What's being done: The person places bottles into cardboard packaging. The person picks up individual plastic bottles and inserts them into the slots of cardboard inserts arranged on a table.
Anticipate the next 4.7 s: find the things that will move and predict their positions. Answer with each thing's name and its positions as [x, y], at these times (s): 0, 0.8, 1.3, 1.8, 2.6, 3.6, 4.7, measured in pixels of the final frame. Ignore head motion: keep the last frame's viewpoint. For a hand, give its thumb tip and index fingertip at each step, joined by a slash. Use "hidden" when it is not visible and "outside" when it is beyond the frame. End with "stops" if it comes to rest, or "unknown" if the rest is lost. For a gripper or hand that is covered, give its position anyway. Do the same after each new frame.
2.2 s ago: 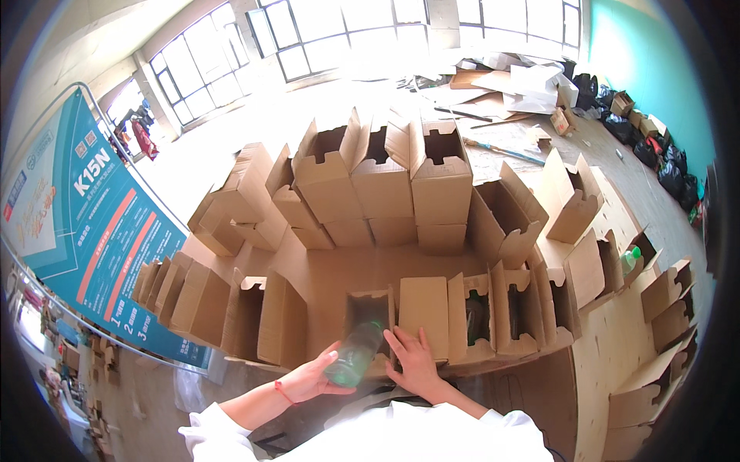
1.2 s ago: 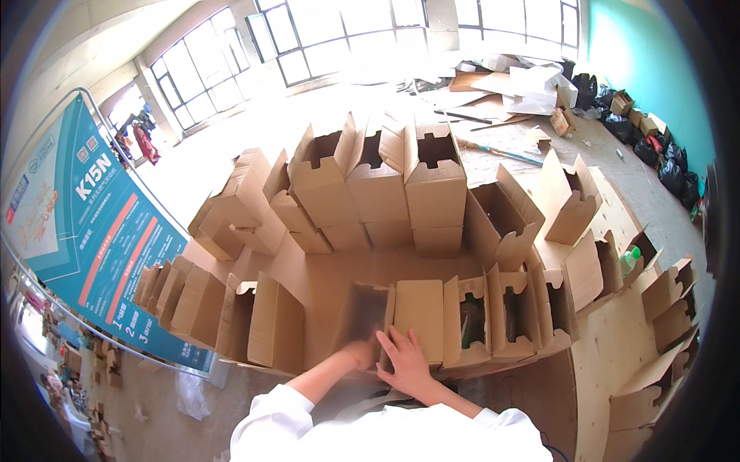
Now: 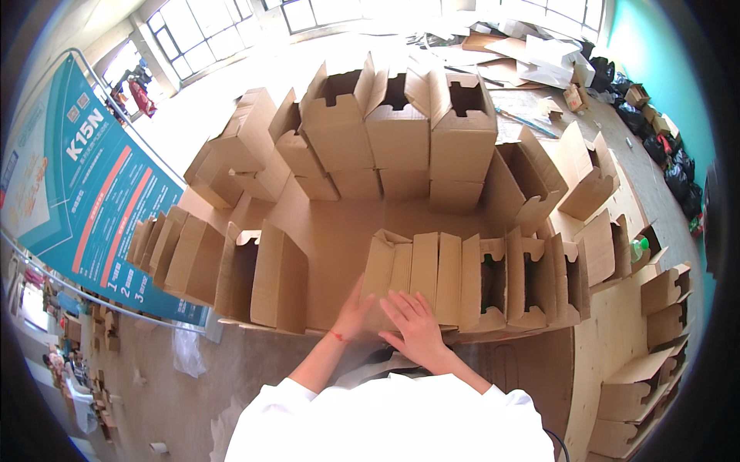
brown cardboard box: [261, 277] [261, 277] [261, 277] [261, 277] [290, 282] [327, 277] [325, 272]
brown cardboard box: [195, 260] [195, 260] [195, 260] [195, 260] [195, 260] [197, 261] [214, 263]
left hand: [372, 296]/[366, 277] [381, 232]/[387, 223] [395, 235]/[389, 237] [369, 283]/[364, 270] [299, 297]/[293, 292] [194, 275]/[188, 275] [231, 304]/[226, 301]
right hand: [383, 333]/[385, 306] [404, 309]/[410, 277] [372, 330]/[383, 294] [380, 334]/[391, 299] [388, 331]/[387, 300] [369, 312]/[382, 280] [362, 311]/[373, 283]

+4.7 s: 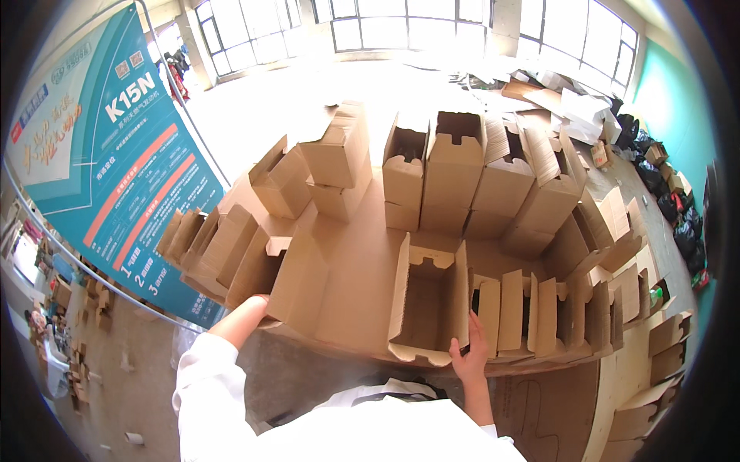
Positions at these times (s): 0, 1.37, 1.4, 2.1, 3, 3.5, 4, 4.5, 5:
clear plastic bottle with green cap: hidden [429, 322] [426, 321] [439, 309] [432, 315] hidden hidden hidden hidden
brown cardboard box: [279, 281] [279, 281] [279, 281] [279, 281] [279, 281] [279, 281] [279, 281] [282, 281] [366, 289]
left hand: [287, 322]/[277, 318] [410, 323]/[406, 304] [412, 324]/[405, 305] [435, 332]/[420, 293] [395, 353]/[396, 302] [409, 330]/[411, 304] [406, 311]/[399, 292] [284, 293]/[268, 280] [387, 318]/[383, 314]
right hand: [454, 341]/[468, 315] [446, 343]/[460, 316] [446, 343]/[459, 317] [440, 347]/[453, 316] [431, 354]/[455, 313] [421, 341]/[429, 318] [424, 351]/[432, 323] [425, 350]/[428, 328] [425, 350]/[432, 322]

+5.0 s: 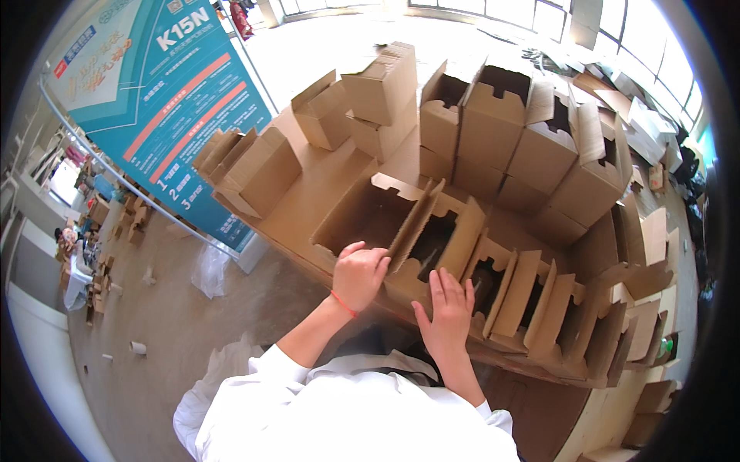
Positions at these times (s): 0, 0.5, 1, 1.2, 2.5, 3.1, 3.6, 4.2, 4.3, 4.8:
clear plastic bottle with green cap: hidden hidden hidden hidden [221, 132] [362, 233] [356, 266] [371, 241] [365, 248] [359, 238]
left hand: [386, 258]/[384, 254] [246, 172]/[231, 160] [266, 174]/[269, 176] [273, 181]/[275, 187] [217, 135]/[206, 124] [370, 248]/[367, 233] [352, 282]/[362, 267] [366, 256]/[373, 243] [365, 258]/[367, 246] [326, 266]/[338, 227]
right hand: [417, 305]/[431, 276] [458, 280]/[475, 259] [471, 279]/[481, 268] [467, 280]/[477, 269] [456, 282]/[465, 272] [396, 268]/[416, 248] [340, 290]/[364, 261] [354, 282]/[376, 249] [354, 282]/[375, 250] [364, 272]/[376, 261]

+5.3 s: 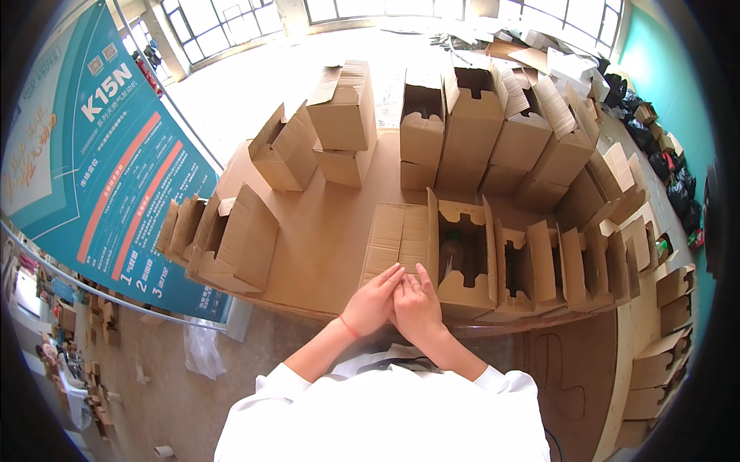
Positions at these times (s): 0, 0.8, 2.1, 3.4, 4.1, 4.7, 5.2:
clear plastic bottle with green cap: hidden hidden hidden hidden hidden [204, 255] [246, 261]
brown cardboard box: [236, 241] [236, 241] [322, 258] [326, 245] stops
brown cardboard box: [190, 230] [190, 230] [190, 230] [210, 251] [223, 253] stops
left hand: [389, 296]/[395, 263] [288, 259]/[262, 238] [365, 295]/[360, 288] [211, 253]/[219, 261] [242, 289]/[235, 279] [187, 244]/[197, 247] [195, 273]/[231, 251]
right hand: [393, 301]/[400, 276] [371, 316]/[364, 290] [356, 308]/[344, 269] [379, 280]/[387, 262] [373, 283]/[381, 266] stops

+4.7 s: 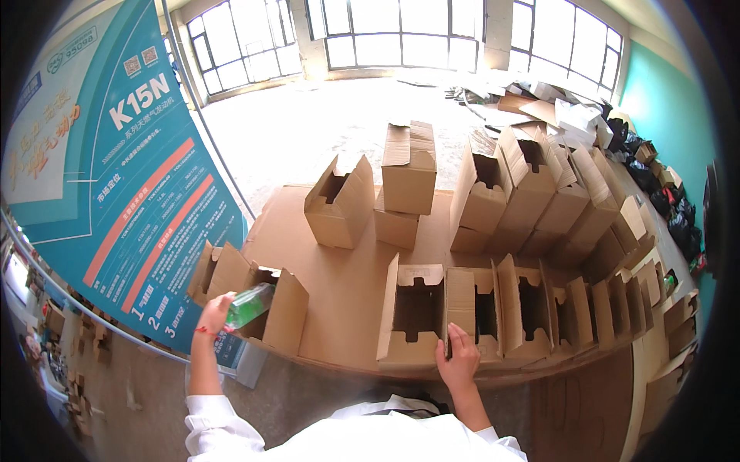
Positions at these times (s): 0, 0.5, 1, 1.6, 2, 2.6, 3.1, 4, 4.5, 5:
clear plastic bottle with green cap: [247, 306] [333, 326] [414, 346] [414, 332] [414, 323] [403, 333] hidden hidden hidden hidden
brown cardboard box: [413, 311] [413, 311] [413, 311] [414, 302] [425, 296] [427, 297] [420, 298] [420, 299] [416, 297] [411, 302]
left hand: [231, 293]/[238, 296] [276, 339]/[308, 313] [379, 344]/[397, 332] [415, 337]/[394, 319] [420, 331]/[407, 302] [424, 319]/[396, 307] [426, 336]/[426, 325] [398, 328]/[386, 305] [399, 327]/[385, 304] [278, 325]/[260, 310]
right hand: [441, 343]/[450, 327] [438, 343]/[447, 327] [438, 344]/[447, 325] [434, 348]/[439, 328] [433, 350]/[439, 329] [431, 351]/[438, 328] [432, 351]/[437, 325] [411, 356]/[410, 328] [410, 355]/[402, 331] [416, 355]/[406, 332]

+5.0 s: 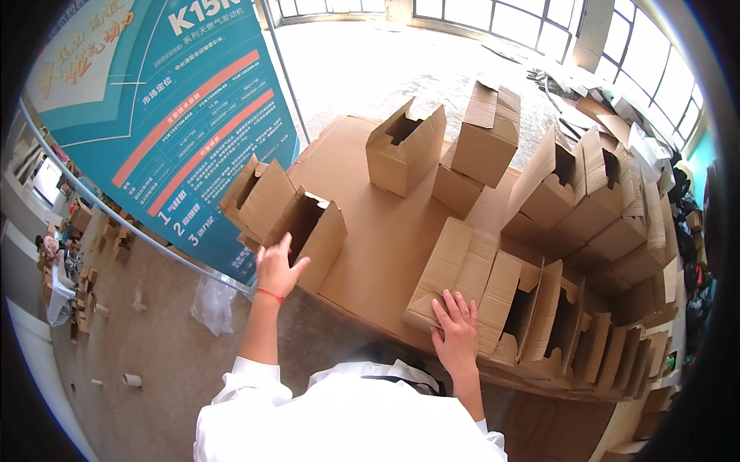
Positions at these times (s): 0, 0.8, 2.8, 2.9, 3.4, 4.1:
brown cardboard box: [309, 237] [392, 267] stops
brown cardboard box: [257, 200] [257, 200] [257, 200] [257, 200] [257, 200] [283, 233]
left hand: [307, 259]/[292, 238] [401, 299]/[392, 303] [282, 265]/[280, 262] [282, 266]/[280, 263] [284, 254]/[288, 257] [263, 209]/[250, 192]
right hand: [437, 330]/[435, 303] [434, 328]/[435, 303] [404, 312]/[412, 288] stops

